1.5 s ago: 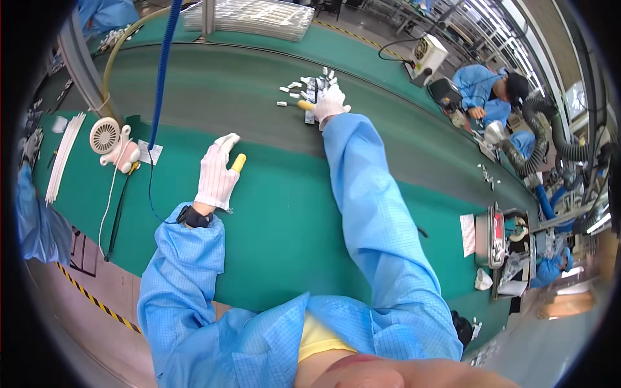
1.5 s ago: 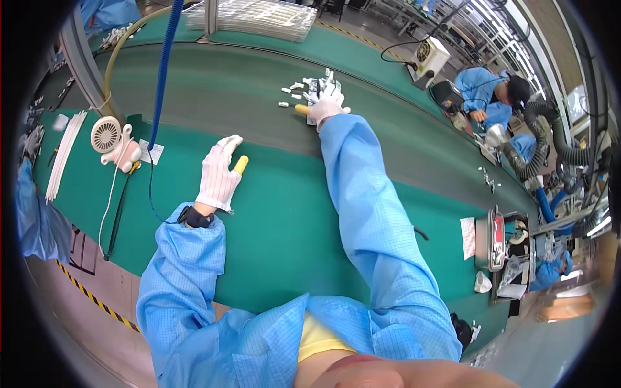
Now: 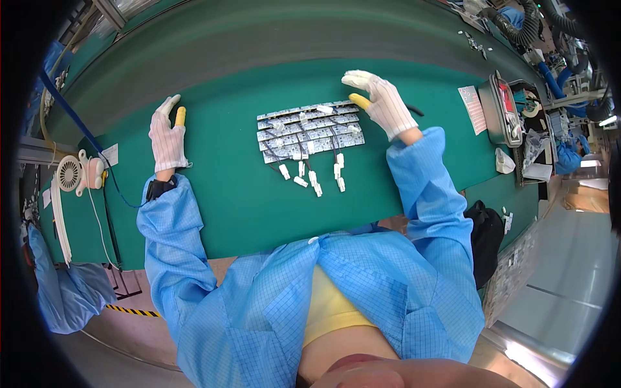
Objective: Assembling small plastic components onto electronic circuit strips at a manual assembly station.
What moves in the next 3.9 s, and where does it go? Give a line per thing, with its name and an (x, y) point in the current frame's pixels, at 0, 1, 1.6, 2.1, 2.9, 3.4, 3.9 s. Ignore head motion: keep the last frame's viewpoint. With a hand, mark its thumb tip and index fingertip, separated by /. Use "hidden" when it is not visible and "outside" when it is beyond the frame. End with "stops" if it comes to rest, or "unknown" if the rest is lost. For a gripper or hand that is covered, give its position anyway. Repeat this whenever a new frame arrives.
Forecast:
long LED circuit strip with three connectors: (307, 109) (302, 154) (335, 155) (339, 158) (338, 152) (342, 154) (340, 160)
left hand: (172, 123)/(176, 96) (271, 167)/(271, 144) (281, 198)/(258, 156) (287, 202)/(266, 158) (285, 196)/(262, 149) (284, 193)/(263, 151) (285, 205)/(265, 158)
right hand: (351, 99)/(346, 80) (385, 123)/(370, 104) (426, 133)/(396, 106) (432, 134)/(402, 106) (428, 138)/(395, 104) (436, 143)/(405, 108) (440, 136)/(409, 110)

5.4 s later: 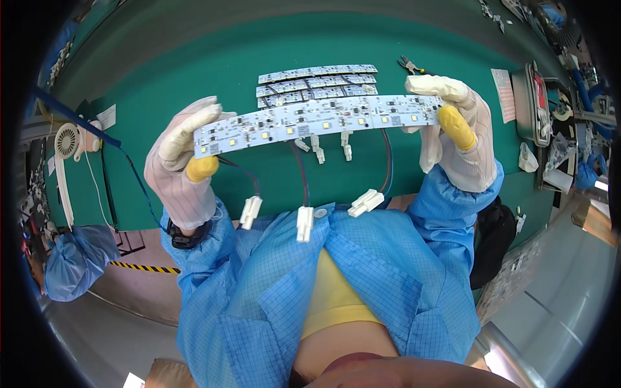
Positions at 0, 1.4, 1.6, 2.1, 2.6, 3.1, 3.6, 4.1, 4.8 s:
long LED circuit strip with three connectors: (318, 117) (301, 112) (306, 110) (304, 106) (297, 95) (297, 104) (302, 102) (297, 93) (302, 102)
left hand: (224, 138)/(209, 104) (188, 120)/(182, 95) (194, 125)/(197, 97) (205, 138)/(187, 102) (217, 133)/(203, 90) (223, 142)/(213, 96) (208, 102)/(205, 77) (210, 129)/(191, 87) (186, 103)/(203, 87)
right hand: (459, 121)/(421, 83) (423, 124)/(391, 87) (426, 127)/(389, 92) (443, 109)/(398, 63) (422, 90)/(395, 64) (432, 88)/(397, 57) (411, 124)/(377, 79) (404, 79)/(381, 57) (415, 91)/(379, 91)

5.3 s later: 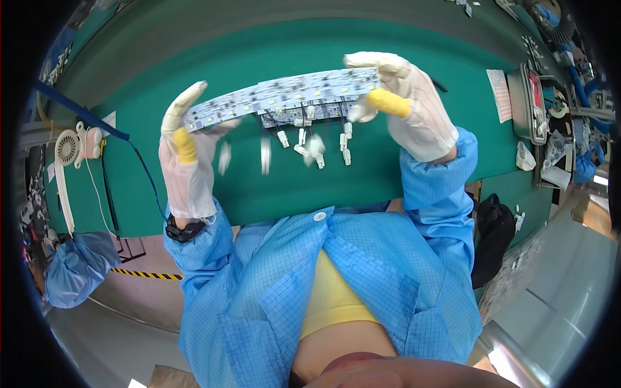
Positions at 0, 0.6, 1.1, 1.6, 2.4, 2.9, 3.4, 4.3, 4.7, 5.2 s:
long LED circuit strip with three connectors: (281, 94) (185, 108) stops
long LED circuit strip with three connectors: (317, 74) (321, 70) (313, 117) (316, 111) (325, 121) (313, 119) (304, 121) (295, 115) (291, 117) (295, 113)
left hand: (191, 117)/(204, 93) (153, 114)/(150, 97) (232, 133)/(253, 106) (236, 137)/(250, 103) (255, 176)/(239, 124) (236, 157)/(223, 117) (213, 153)/(198, 118) (194, 142)/(183, 110) (215, 167)/(197, 112) (206, 122)/(190, 98)
right hand: (380, 90)/(351, 63) (360, 81)/(349, 63) (384, 133)/(404, 42) (408, 91)/(416, 46) (438, 98)/(409, 69) (435, 103)/(406, 73) (415, 107)/(393, 74) (402, 114)/(379, 86) (416, 97)/(382, 64) (403, 124)/(379, 82)

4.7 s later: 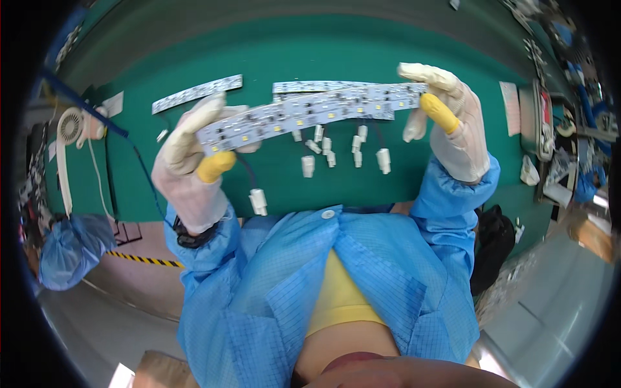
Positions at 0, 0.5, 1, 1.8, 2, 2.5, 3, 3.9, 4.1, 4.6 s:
long LED circuit strip with three connectors: (312, 111) (314, 107) (310, 103) (312, 104) (309, 109) (305, 105) (319, 91) (317, 98) (292, 96) (197, 92)
left hand: (232, 156)/(214, 97) (222, 108)/(205, 81) (232, 138)/(219, 86) (218, 113)/(207, 80) (217, 98)/(211, 77) (207, 106)/(201, 83) (233, 125)/(228, 95) (195, 114)/(224, 85) (199, 93)/(202, 79) (150, 89)/(147, 76)
right hand: (441, 105)/(406, 68) (426, 129)/(403, 85) (432, 94)/(406, 71) (435, 107)/(405, 76) (425, 135)/(386, 92) (419, 124)/(394, 88) (422, 79)/(390, 65) (442, 108)/(395, 88) (389, 114)/(366, 72) (379, 92)/(379, 79)

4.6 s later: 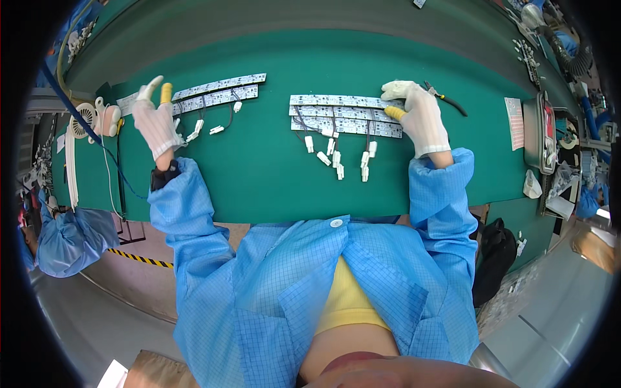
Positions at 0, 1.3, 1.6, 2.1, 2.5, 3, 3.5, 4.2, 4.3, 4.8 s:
long LED circuit strip with three connectors: (346, 101) (342, 128) (340, 129) (330, 129) (328, 121) (326, 118) (320, 122) (323, 115) stops
left hand: (167, 92)/(164, 78) (279, 162)/(262, 112) (261, 143)/(247, 106) (233, 135)/(221, 102) (227, 122)/(232, 101) (234, 135)/(218, 97) (259, 157)/(240, 105) (244, 131)/(237, 99) (250, 140)/(239, 100) (241, 128)/(232, 92)
right hand: (389, 107)/(389, 95) (446, 118)/(432, 92) (450, 129)/(432, 98) (426, 135)/(412, 108) (439, 142)/(400, 107) (442, 136)/(417, 100) (440, 117)/(407, 82) (436, 119)/(410, 87) (441, 120)/(414, 86) (445, 132)/(410, 91)

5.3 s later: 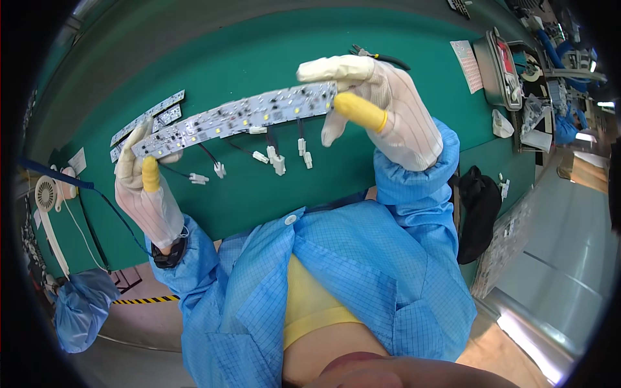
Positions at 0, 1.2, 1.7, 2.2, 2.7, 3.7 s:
long LED circuit strip with three connectors: (236, 117) (233, 112) (143, 133) stops
short LED circuit board with one connector: hidden hidden outside outside outside (257, 122)
bunch of short wired circuit boards: hidden hidden outside outside (271, 48) (294, 63)
left hand: (146, 153)/(139, 126) (143, 137)/(156, 110) (106, 133)/(109, 116) (107, 137)/(111, 123) (105, 135)/(108, 116) (243, 135)/(261, 113)
right hand: (335, 101)/(308, 75) (320, 97)/(294, 59) outside outside (291, 51)/(250, 47) (278, 150)/(259, 52)

